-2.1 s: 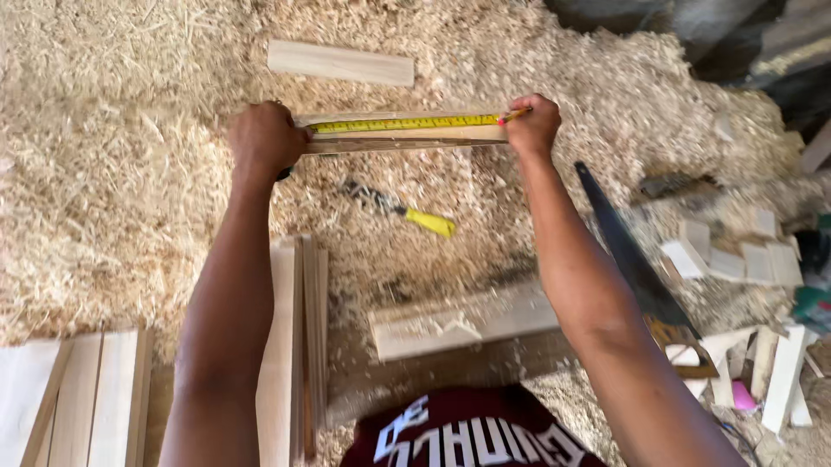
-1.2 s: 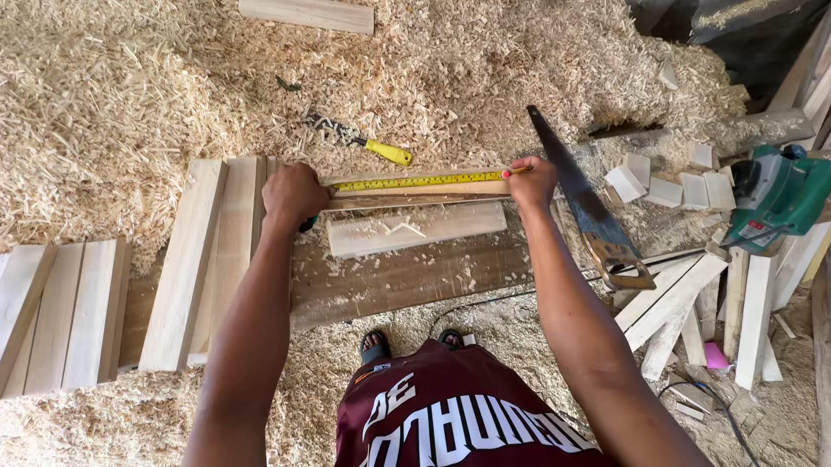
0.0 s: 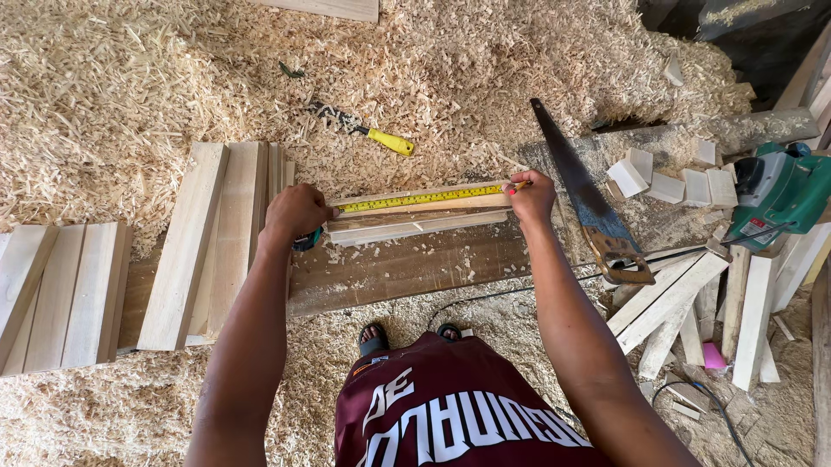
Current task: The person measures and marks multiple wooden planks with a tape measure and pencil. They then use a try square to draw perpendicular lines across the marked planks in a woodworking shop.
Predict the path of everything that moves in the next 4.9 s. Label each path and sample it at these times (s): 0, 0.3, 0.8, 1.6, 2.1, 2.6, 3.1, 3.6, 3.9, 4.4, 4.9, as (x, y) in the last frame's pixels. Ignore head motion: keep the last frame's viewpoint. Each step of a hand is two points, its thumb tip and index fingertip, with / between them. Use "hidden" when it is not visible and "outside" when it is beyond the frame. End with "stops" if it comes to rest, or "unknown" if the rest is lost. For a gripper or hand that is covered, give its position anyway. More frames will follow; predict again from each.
teal and black tape measure with yellow blade: (308, 239) (307, 240) (309, 241) (310, 244) (311, 244) (311, 244) (295, 230) (293, 219) (294, 211) (250, 133) (233, 64)
yellow pencil with red eraser: (521, 185) (502, 179) (437, 214) (426, 227) (428, 225) (425, 225) (476, 227) (540, 211) (560, 180) (520, 102) (436, 48)
left hand: (338, 214)/(322, 215) (337, 215)/(324, 215) (339, 216)/(326, 215) (342, 219)/(329, 216) (342, 220)/(328, 218) (340, 218)/(328, 218) (334, 212)/(321, 212) (325, 202)/(326, 201) (326, 197)/(326, 195) (285, 121)/(284, 122) (265, 50)/(258, 47)
right hand: (499, 181)/(508, 176) (500, 160)/(508, 154) (384, 209)/(384, 211) (386, 218)/(394, 216) (387, 217)/(394, 217) (386, 217)/(395, 217) (449, 196)/(453, 192) (503, 197)/(508, 191) (506, 166)/(507, 171) (466, 97)/(467, 93) (402, 34)/(404, 31)

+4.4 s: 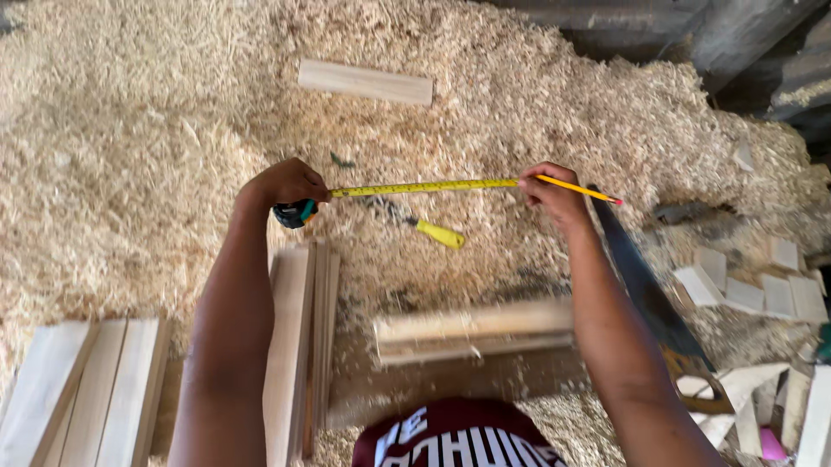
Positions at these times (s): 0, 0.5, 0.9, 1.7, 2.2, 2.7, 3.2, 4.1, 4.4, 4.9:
teal and black tape measure with yellow blade: (295, 213) (280, 138) (282, 120) (281, 120) (289, 147) (320, 255) (339, 321) (344, 339) (348, 342) (349, 345)
yellow pencil with red eraser: (578, 189) (485, 122) (463, 114) (449, 114) (498, 131) (561, 225) (577, 278) (545, 321) (474, 327) (467, 342)
short pale flat wooden plank: (365, 82) (365, 82) (368, 91) (365, 96) (395, 131) (445, 237) (466, 297) (473, 318) stops
left hand: (330, 200)/(328, 198) (313, 123)/(305, 119) (309, 105)/(301, 99) (306, 97)/(308, 94) (317, 123)/(322, 120) (349, 230)/(351, 224) (365, 294)/(367, 289) (371, 309)/(375, 301) (373, 312)/(379, 306) (377, 314)/(381, 309)
right hand: (518, 180)/(519, 175) (451, 107)/(453, 104) (440, 106)/(443, 103) (440, 110)/(446, 109) (476, 130)/(484, 134) (525, 219)/(532, 218) (544, 270)/(549, 267) (497, 280)/(495, 265) (419, 320)/(423, 319) (417, 323)/(425, 321)

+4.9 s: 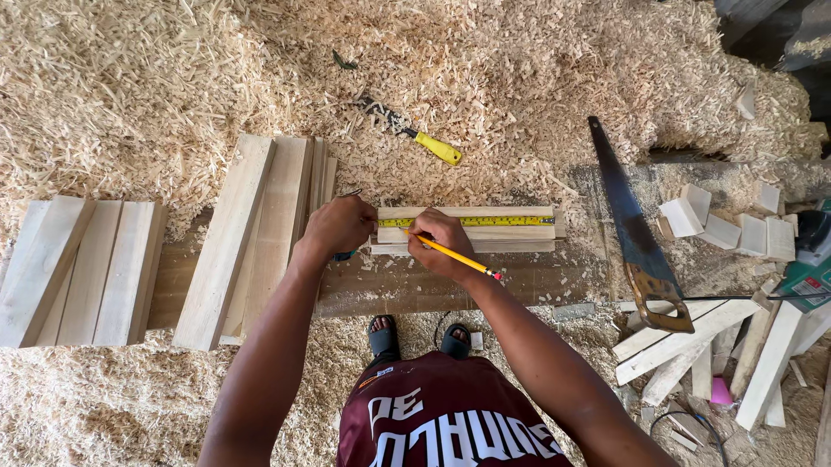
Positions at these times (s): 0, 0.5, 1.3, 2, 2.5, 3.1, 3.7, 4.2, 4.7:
teal and black tape measure with yellow blade: (343, 254) (343, 254) (343, 253) (343, 253) (344, 252) (344, 251) (341, 242) (338, 199) (371, 168)
yellow pencil with red eraser: (457, 257) (458, 256) (457, 250) (459, 249) (457, 246) (456, 247) (459, 252) (486, 194) (418, 149)
left hand: (372, 226)/(376, 223) (371, 225)/(376, 224) (371, 225)/(377, 222) (371, 224)/(376, 221) (371, 222)/(377, 221) (372, 223)/(376, 221) (380, 221)/(371, 219) (377, 189)/(373, 176) (408, 146)/(399, 140)
right hand: (411, 236)/(419, 234) (409, 237)/(417, 235) (410, 234)/(416, 233) (410, 234)/(418, 234) (409, 231)/(420, 233) (409, 232)/(416, 232) (434, 212)/(438, 213) (456, 165)/(456, 164) (390, 135)/(381, 127)

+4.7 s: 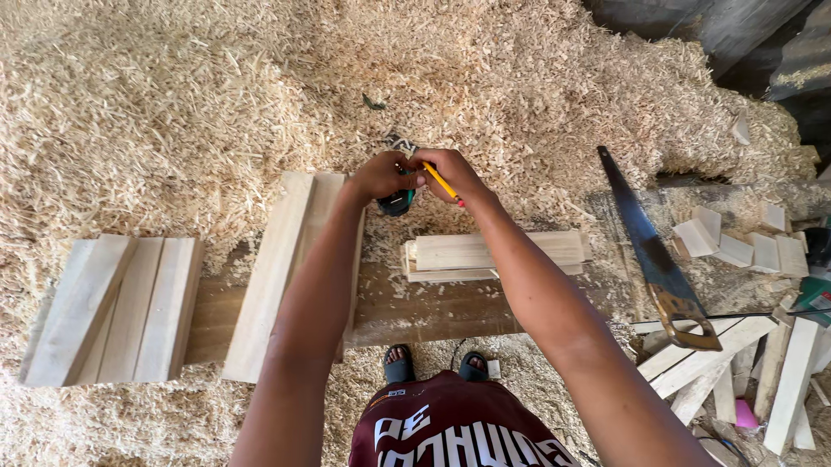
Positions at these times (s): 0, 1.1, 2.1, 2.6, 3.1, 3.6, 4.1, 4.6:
teal and black tape measure with yellow blade: (396, 201) (396, 201) (373, 201) (373, 201) hidden hidden hidden hidden
yellow pencil with red eraser: (443, 183) (400, 165) (394, 186) (391, 198) hidden hidden hidden hidden
left hand: (428, 180)/(418, 174) (401, 175)/(397, 166) (311, 157)/(295, 139) (107, 345)/(74, 343) outside outside outside outside
right hand: (412, 170)/(404, 163) (410, 205)/(414, 201) (307, 162)/(310, 150) (117, 319)/(110, 302) outside outside outside outside

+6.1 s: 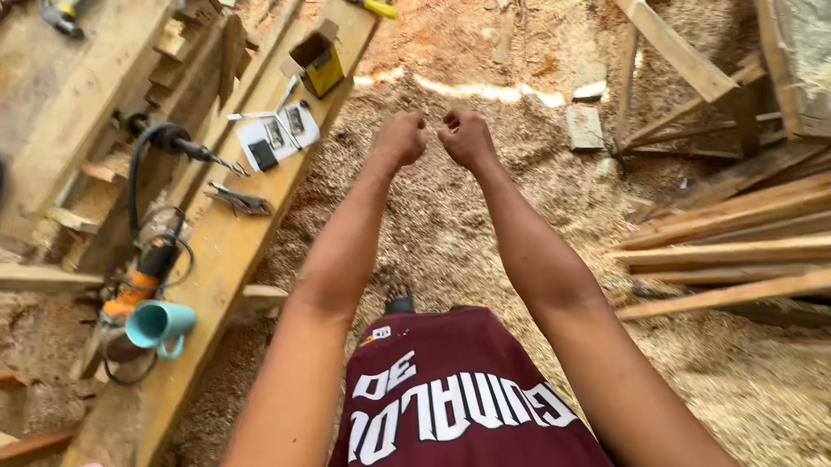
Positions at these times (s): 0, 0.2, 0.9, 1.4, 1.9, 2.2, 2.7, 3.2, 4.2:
metal try square with dark handle: hidden hidden outside outside outside outside outside (514, 14) outside
left hand: (421, 135)/(420, 130) (417, 102)/(422, 98) (408, 26)/(410, 20) (393, 20)/(389, 15) (391, 34)/(379, 21) (393, 33)/(375, 18) (436, 21)/(427, 9) (502, 73)/(496, 58) (595, 460)/(622, 465)
right hand: (438, 128)/(443, 122) (433, 96)/(436, 91) (430, 16)/(433, 11) (408, 24)/(411, 13) (404, 59)/(403, 40) (403, 54)/(401, 40) (442, 45)/(444, 39) (504, 96)/(502, 77) (553, 434)/(567, 450)

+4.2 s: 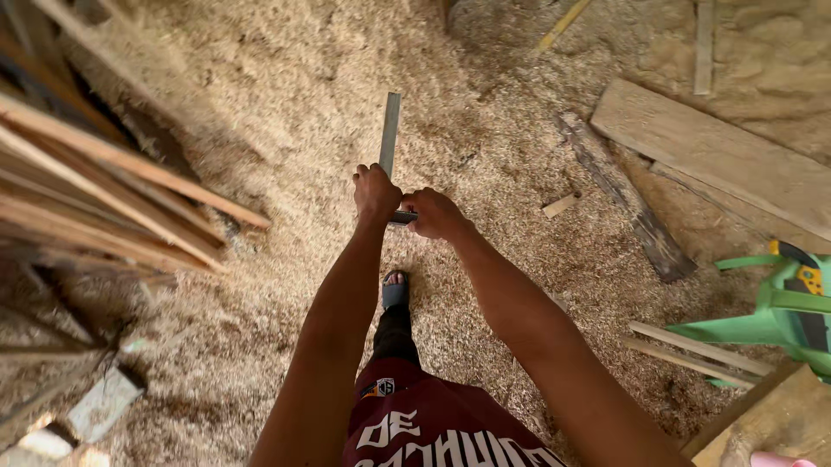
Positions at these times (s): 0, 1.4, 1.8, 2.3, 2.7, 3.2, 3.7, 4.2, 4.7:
metal try square with dark handle: (387, 158) outside outside outside outside outside outside outside outside
left hand: (394, 193)/(380, 177) outside outside outside outside outside outside outside outside
right hand: (408, 230)/(408, 214) outside outside outside outside outside outside outside outside

